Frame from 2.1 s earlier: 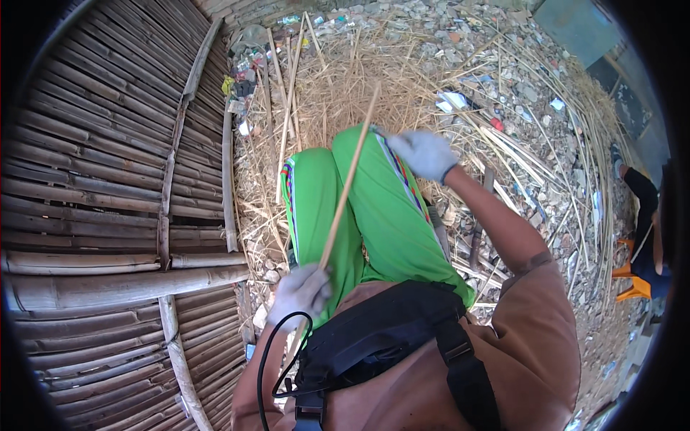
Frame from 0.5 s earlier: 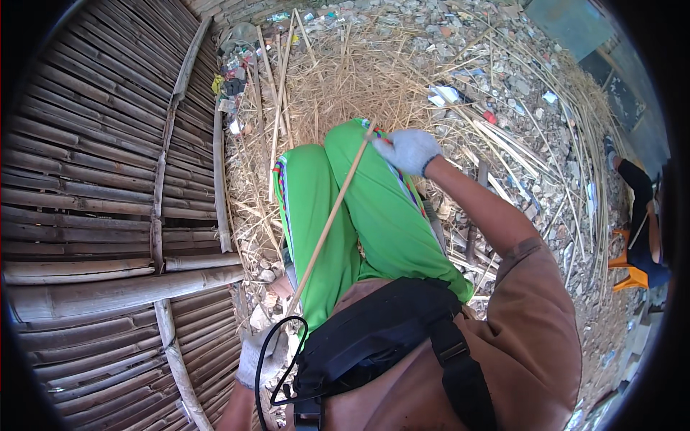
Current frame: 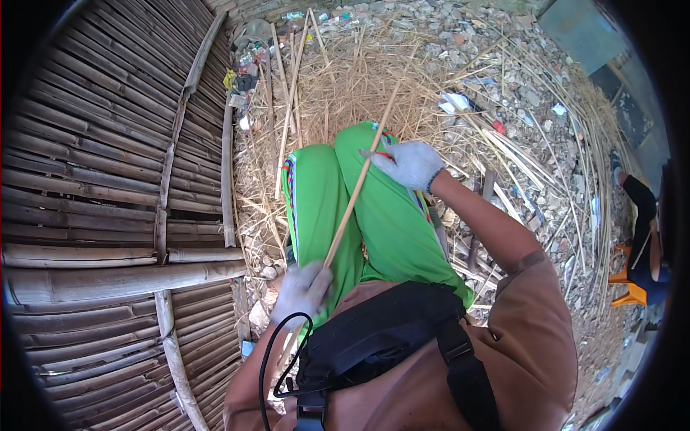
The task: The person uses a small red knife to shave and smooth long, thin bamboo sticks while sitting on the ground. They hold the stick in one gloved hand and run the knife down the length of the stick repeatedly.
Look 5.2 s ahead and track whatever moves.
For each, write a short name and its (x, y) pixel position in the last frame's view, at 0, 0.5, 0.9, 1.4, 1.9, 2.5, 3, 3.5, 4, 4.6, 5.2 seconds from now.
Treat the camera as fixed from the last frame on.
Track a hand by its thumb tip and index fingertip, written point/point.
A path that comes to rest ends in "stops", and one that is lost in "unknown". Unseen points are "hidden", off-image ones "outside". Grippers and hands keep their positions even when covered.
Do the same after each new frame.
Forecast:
long thin bamboo stick: (345, 220) (361, 187) (335, 231) (331, 246) (367, 175) (347, 210) (324, 251) (322, 262) (364, 175) (338, 225) (342, 228)
small red knife: (383, 155) (386, 161) (388, 154) (385, 133) (386, 163) (384, 160) (381, 159) (397, 123) (383, 160) stops
left hand: (327, 272)/(327, 287) (351, 217)/(349, 235) (312, 287)/(310, 300) (312, 311)/(316, 314) (366, 192)/(370, 201) (333, 246)/(332, 250) (296, 315)/(296, 314) (296, 328)/(300, 324) (357, 193)/(359, 212) (311, 284)/(313, 295) (324, 273)/(326, 289)
right hand: (371, 160)/(395, 167) (376, 164)/(401, 175) (379, 158)/(401, 170) (385, 133)/(404, 150) (373, 167)/(402, 176) (373, 164)/(402, 176) (372, 161)/(400, 173) (389, 125)/(408, 140) (371, 164)/(399, 173) (376, 157)/(401, 170) (376, 159)/(401, 172)

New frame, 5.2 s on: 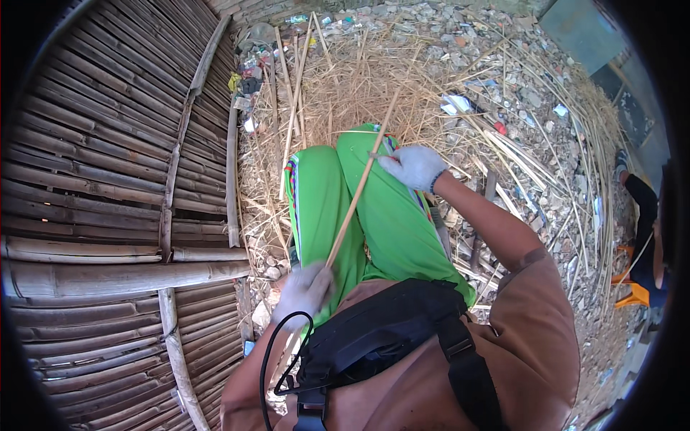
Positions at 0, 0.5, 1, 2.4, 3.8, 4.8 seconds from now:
long thin bamboo stick: (345, 226) (353, 197) (330, 249) (335, 232) (347, 210) (334, 248)
small red knife: (389, 157) (384, 158) (391, 142) (385, 154) (383, 160) (390, 135)
left hand: (327, 271)/(329, 286) (345, 219)/(343, 238) (301, 314)/(304, 320) (304, 309)/(305, 309) (340, 227)/(345, 228) (312, 315)/(314, 311)
right hand: (378, 159)/(403, 172) (371, 162)/(399, 173) (382, 144)/(405, 159) (372, 157)/(399, 170) (373, 163)/(398, 174) (381, 133)/(400, 152)

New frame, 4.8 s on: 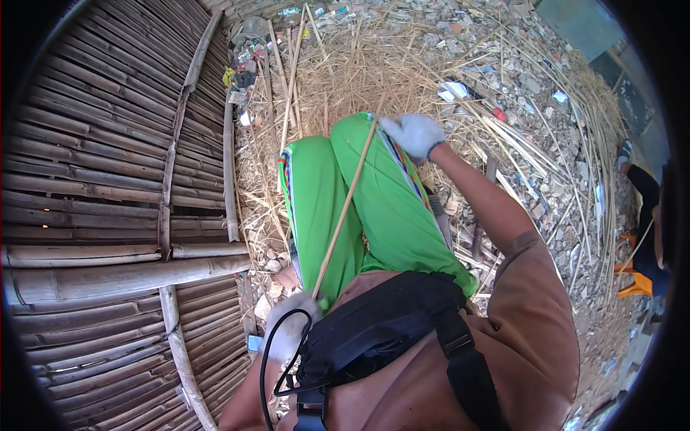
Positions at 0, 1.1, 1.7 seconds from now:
long thin bamboo stick: (334, 237) (337, 223) (331, 254)
small red knife: (389, 122) (385, 141) (415, 103)
left hand: (312, 306)/(315, 302) (307, 288)/(312, 286) (296, 334)/(299, 339)
right hand: (380, 119)/(400, 138) (374, 145)/(399, 156) (403, 103)/(419, 120)

